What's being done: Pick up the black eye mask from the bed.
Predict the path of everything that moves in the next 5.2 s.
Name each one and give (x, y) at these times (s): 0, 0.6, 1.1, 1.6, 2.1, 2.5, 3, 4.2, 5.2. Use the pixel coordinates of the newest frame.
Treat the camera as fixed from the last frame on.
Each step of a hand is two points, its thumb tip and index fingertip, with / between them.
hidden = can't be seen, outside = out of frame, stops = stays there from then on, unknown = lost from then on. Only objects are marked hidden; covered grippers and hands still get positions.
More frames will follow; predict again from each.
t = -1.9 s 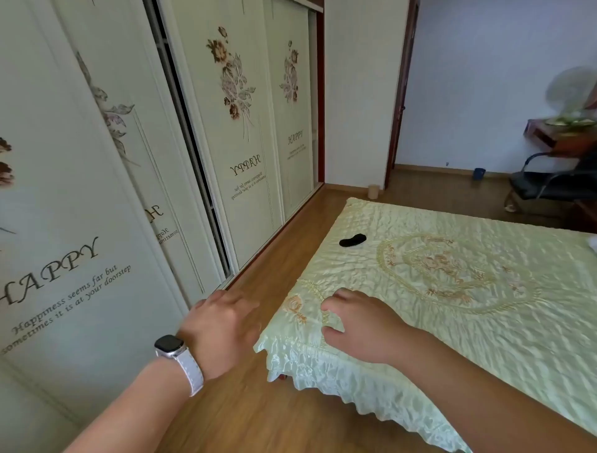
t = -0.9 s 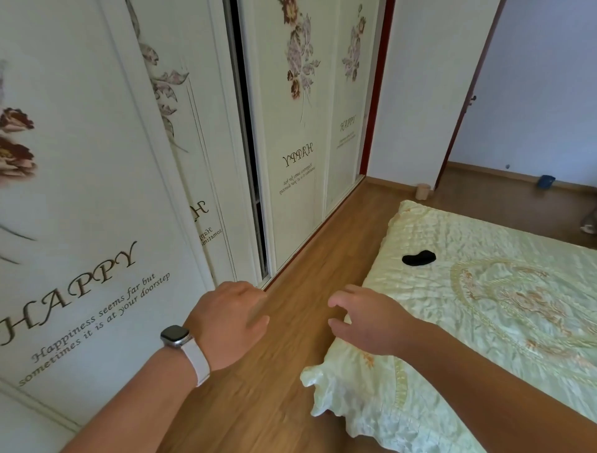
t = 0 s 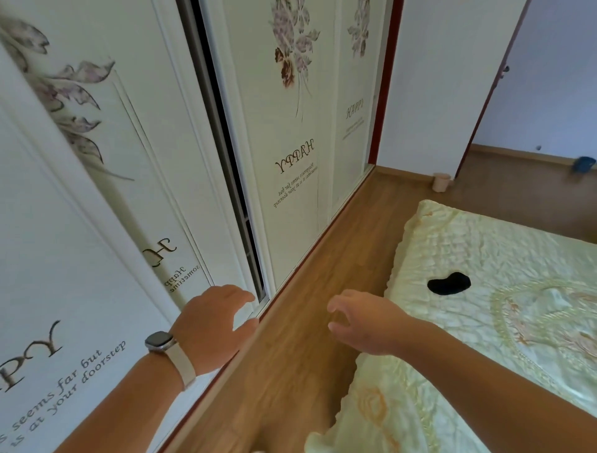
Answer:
left hand: (257, 315)/(255, 295) (249, 214)/(255, 208) (310, 191)/(316, 186) (393, 165)/(398, 163) (428, 163)/(434, 163) (442, 158)/(451, 161) (466, 179)/(474, 183) (487, 230)/(486, 231) (465, 271)/(468, 274)
right hand: (325, 319)/(322, 300) (286, 227)/(292, 225) (342, 205)/(346, 201) (412, 187)/(417, 185) (440, 183)/(448, 184) (451, 170)/(461, 174) (466, 192)/(474, 198) (473, 236)/(476, 245) (439, 282)/(442, 294)

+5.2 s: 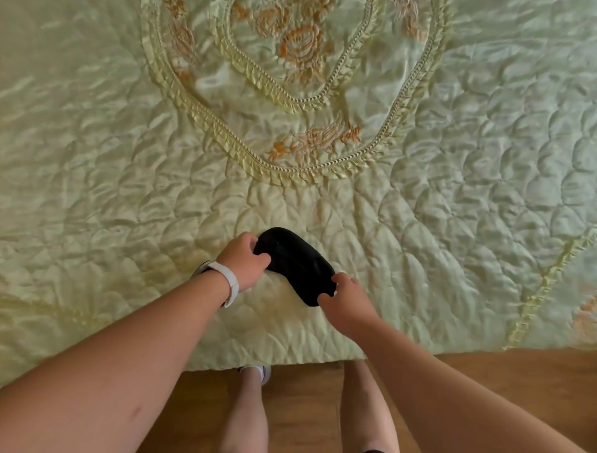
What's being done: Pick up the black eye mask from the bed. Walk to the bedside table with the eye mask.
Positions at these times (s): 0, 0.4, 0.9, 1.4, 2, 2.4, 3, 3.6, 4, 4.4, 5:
black eye mask with light blue reverse: (298, 264) (302, 264) (303, 266) (322, 190) hidden hidden hidden hidden hidden hidden hidden
left hand: (266, 254)/(262, 243) (281, 247)/(280, 242) (277, 250)/(275, 252) (282, 196)/(286, 183) unknown
right hand: (324, 296)/(332, 277) (319, 296)/(326, 276) (333, 285)/(330, 281) (390, 180)/(394, 177) unknown

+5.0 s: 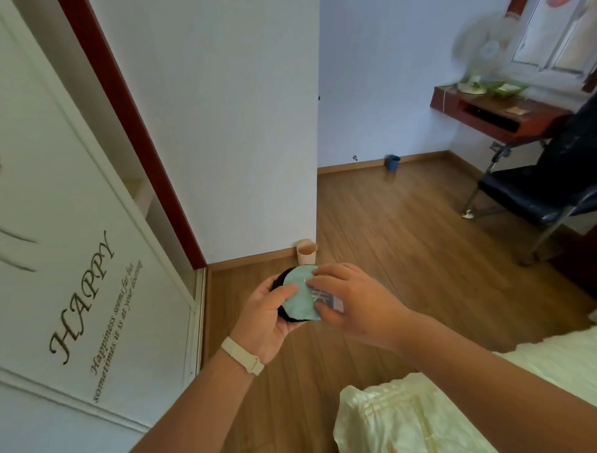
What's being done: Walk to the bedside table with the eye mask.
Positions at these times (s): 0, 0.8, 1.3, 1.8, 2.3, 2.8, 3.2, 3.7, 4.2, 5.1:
black eye mask with light blue reverse: (302, 293) (286, 187) (333, 175) (429, 160) (509, 158) (556, 134) outside outside outside outside
left hand: (298, 287)/(301, 274) (283, 181)/(290, 178) (331, 169)/(338, 167) (429, 155)/(434, 154) (510, 150)/(517, 153) (556, 126)/(564, 130) outside outside outside outside
right hand: (315, 304)/(307, 282) (291, 195)/(290, 183) (336, 181)/(337, 170) (433, 167)/(436, 157) (509, 166)/(514, 155) (554, 140)/(559, 132) outside outside outside outside

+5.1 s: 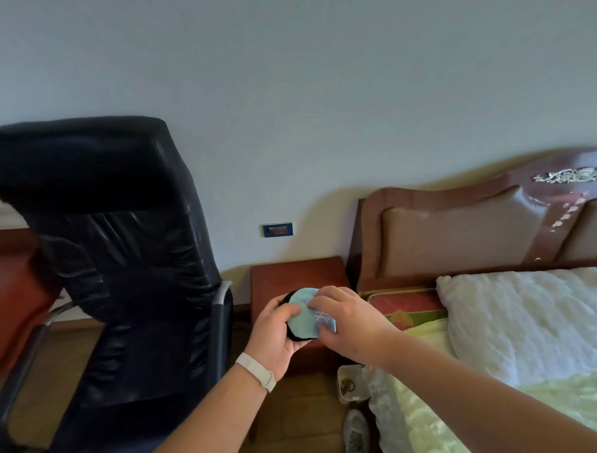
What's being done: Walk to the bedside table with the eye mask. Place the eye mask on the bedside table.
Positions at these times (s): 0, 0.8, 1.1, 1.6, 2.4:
black eye mask with light blue reverse: (307, 313) (331, 246) (325, 242) (317, 260) (313, 268)
left hand: (300, 309)/(300, 295) (326, 243)/(326, 238) (321, 241)/(322, 237) (315, 258)/(316, 256) (309, 271)/(308, 265)
right hand: (319, 321)/(307, 303) (340, 250)/(332, 239) (332, 244)/(326, 237) (324, 263)/(319, 256) (319, 274)/(315, 269)

